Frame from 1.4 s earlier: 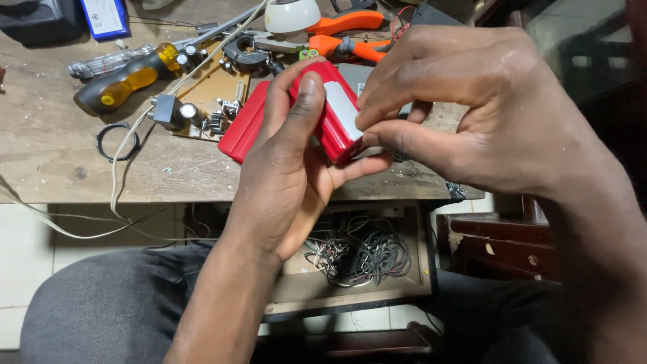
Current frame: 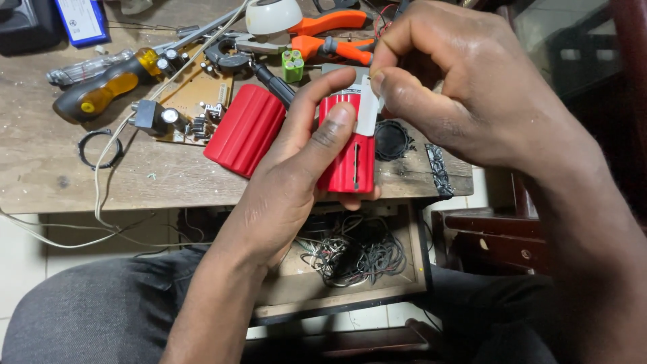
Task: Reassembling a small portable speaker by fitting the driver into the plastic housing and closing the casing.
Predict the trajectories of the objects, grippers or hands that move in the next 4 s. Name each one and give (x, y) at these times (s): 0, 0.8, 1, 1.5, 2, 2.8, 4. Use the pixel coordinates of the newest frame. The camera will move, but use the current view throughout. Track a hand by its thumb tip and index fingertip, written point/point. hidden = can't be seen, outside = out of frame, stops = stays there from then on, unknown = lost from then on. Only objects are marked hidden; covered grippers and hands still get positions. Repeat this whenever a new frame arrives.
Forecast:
red speaker housing half with driver and white strap: (346, 109) (352, 109) (361, 112) (375, 126) (389, 121) (381, 114) (379, 115)
red speaker housing half with circuit board: (348, 166) (331, 162) (329, 165) (343, 165) (337, 158) (347, 158) (345, 154)
left hand: (344, 111)/(356, 74) (330, 100)/(368, 105) (325, 101)/(357, 102) (399, 188)/(362, 129) (389, 184)/(374, 113) (374, 187)/(347, 122) (359, 183)/(348, 109)
right hand: (383, 76)/(390, 80) (390, 74)/(357, 80) (410, 84)/(366, 50) (394, 164)/(356, 102) (405, 163)/(371, 90) (398, 147)/(353, 91) (406, 128)/(350, 95)

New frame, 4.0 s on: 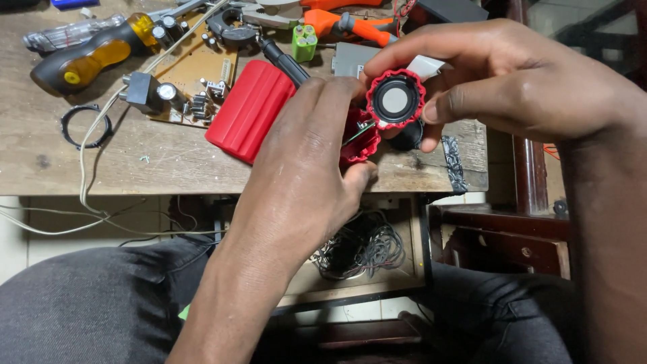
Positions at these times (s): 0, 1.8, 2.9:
left hand: (370, 173)/(363, 91) (141, 72)/(106, 6) (408, 128)/(398, 82)

